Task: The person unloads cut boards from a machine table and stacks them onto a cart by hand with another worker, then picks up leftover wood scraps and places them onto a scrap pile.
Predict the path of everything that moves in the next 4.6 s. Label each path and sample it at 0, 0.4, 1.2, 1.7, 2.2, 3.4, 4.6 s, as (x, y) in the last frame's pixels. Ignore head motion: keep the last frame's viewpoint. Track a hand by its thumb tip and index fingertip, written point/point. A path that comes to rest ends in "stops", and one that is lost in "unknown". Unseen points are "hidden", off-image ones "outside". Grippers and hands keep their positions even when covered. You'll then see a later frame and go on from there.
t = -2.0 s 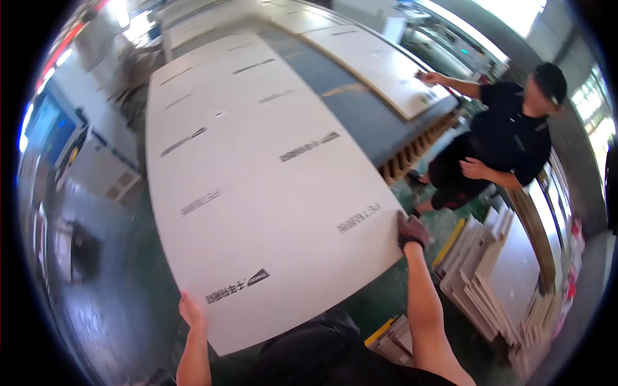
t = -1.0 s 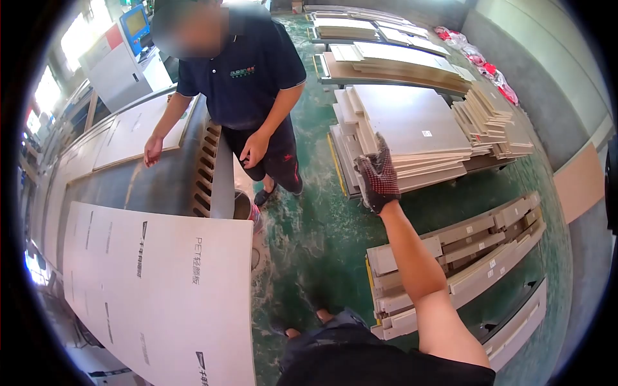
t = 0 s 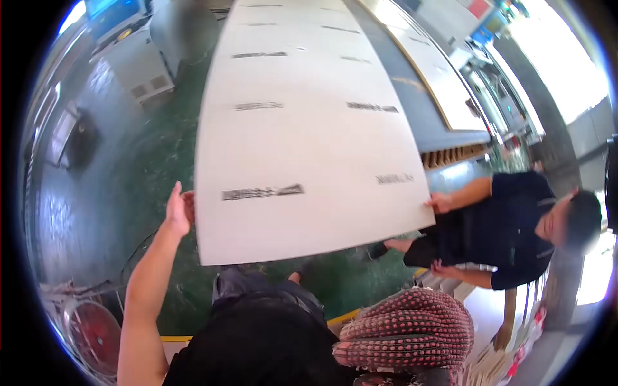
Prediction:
large white printed board: (304, 106) (139, 83) (243, 33) (240, 10) (264, 5) outside outside
left hand: (179, 182)/(195, 193) (132, 250)/(141, 254) (104, 195)/(107, 198) (134, 62)/(136, 65) outside outside outside
right hand: (366, 330)/(359, 290) (120, 222)/(112, 181) (214, 75)/(236, 68) (210, 45)/(226, 37) (219, 37)/(229, 34) outside (174, 25)/(174, 28)

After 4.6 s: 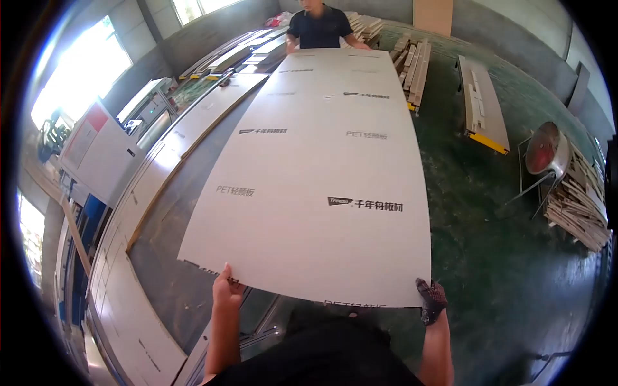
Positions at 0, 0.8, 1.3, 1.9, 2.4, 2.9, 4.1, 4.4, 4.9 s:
large white printed board: (319, 145) (330, 108) (363, 91) (342, 51) (325, 40) (306, 33) (255, 35) (247, 37) (243, 40)
left hand: (225, 264)/(234, 261) (327, 203)/(329, 204) (375, 150)/(374, 154) (371, 92)/(371, 94) (354, 67)/(354, 70) (328, 57)/(329, 60) (259, 53)/(261, 55) (250, 54)/(252, 55) (239, 58)/(240, 60)
right hand: (419, 284)/(418, 282) (453, 164)/(453, 171) (451, 114)/(451, 124) (416, 70)/(415, 74) (391, 53)/(391, 57) (364, 41)/(366, 46) (298, 33)/(301, 36) (289, 34)/(293, 37) (278, 37)/(282, 40)

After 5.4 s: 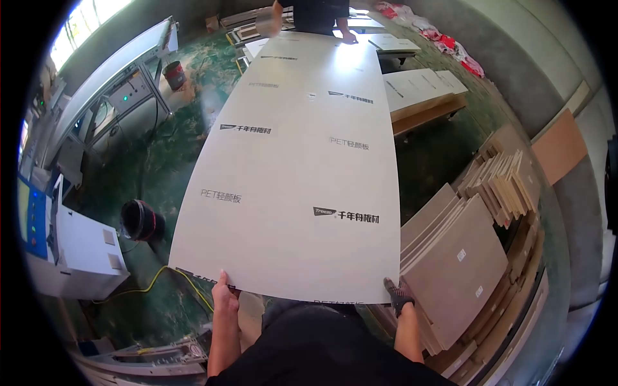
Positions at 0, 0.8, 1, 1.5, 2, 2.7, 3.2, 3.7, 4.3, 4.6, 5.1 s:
large white printed board: (299, 150) (333, 112) (342, 106) (343, 85) (363, 89) (368, 95) (365, 99) (371, 98) stops
left hand: (222, 270)/(230, 268) (240, 160)/(245, 164) (250, 134)/(253, 138) (260, 95)/(263, 100) (288, 88)/(289, 92) (301, 86)/(299, 91) (303, 83)/(301, 89) (309, 83)/(303, 89) (314, 87)/(308, 90) (314, 87)/(308, 90) (334, 82)/(336, 78)
right hand: (385, 278)/(391, 277) (357, 228)/(357, 234) (354, 193)/(358, 201) (339, 141)/(343, 157) (351, 144)/(351, 153) (343, 125)/(342, 137) (339, 127)/(338, 137) (347, 124)/(344, 134) (355, 133)/(352, 145) stops

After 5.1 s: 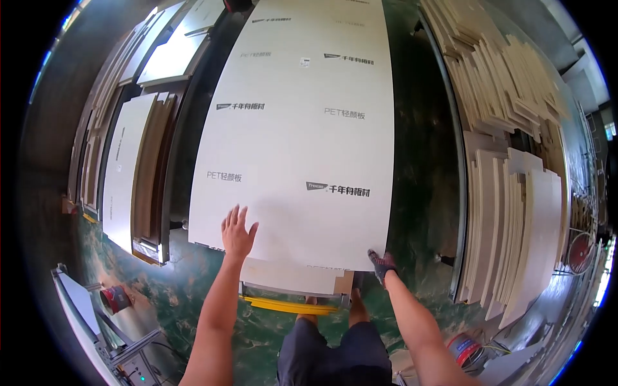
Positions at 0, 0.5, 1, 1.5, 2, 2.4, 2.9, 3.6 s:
large white printed board: (299, 116) (299, 117) (298, 124) (294, 153) (297, 130) (314, 90) stops
left hand: (256, 225)/(245, 209) (269, 218)/(256, 200) (268, 209)/(257, 191) (268, 202)/(257, 185) (268, 208)/(255, 189) (289, 316)/(279, 291) (272, 349)/(258, 337) (430, 365)/(436, 354)
right hand: (368, 251)/(376, 252) (367, 251)/(377, 252) (369, 242)/(376, 243) (367, 239)/(376, 241) (337, 252)/(352, 227) (370, 346)/(388, 330) (399, 383)/(404, 378) outside

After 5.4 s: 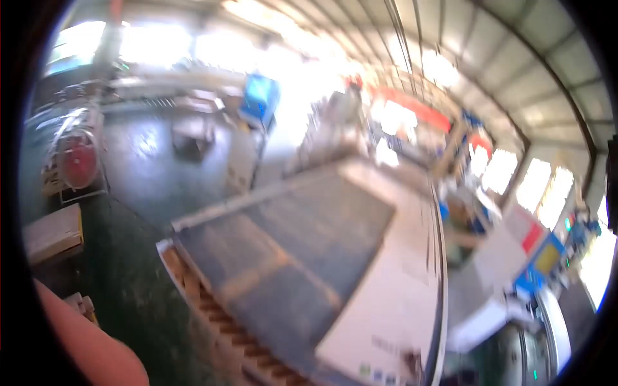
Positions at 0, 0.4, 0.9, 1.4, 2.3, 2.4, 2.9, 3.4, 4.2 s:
left hand: outside outside/(426, 261) (55, 229)/(85, 162) (60, 129)/(73, 113) unknown
right hand: outside (315, 381)/(315, 377) (212, 315)/(214, 312) (142, 229)/(145, 227) unknown

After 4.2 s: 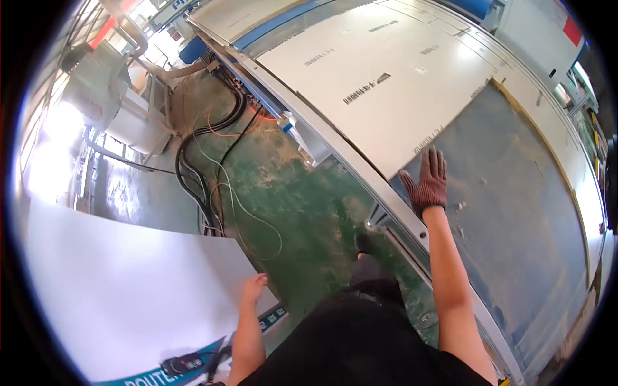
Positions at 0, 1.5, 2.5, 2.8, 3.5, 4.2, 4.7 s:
smaller white cut panel: (406, 92) (406, 92) (406, 92) (406, 92) (408, 86) (417, 98) (416, 94)
left hand: (265, 279)/(265, 276) (281, 51)/(286, 44) (279, 57)/(286, 47) (283, 59)/(288, 50) (304, 65)/(313, 58) (298, 60)/(307, 54) (298, 64)/(306, 58)
right hand: (401, 175)/(425, 149) (309, 44)/(327, 36) (259, 74)/(277, 64) (343, 127)/(375, 130) (373, 121)/(404, 150) (384, 99)/(394, 118) (383, 109)/(399, 123)

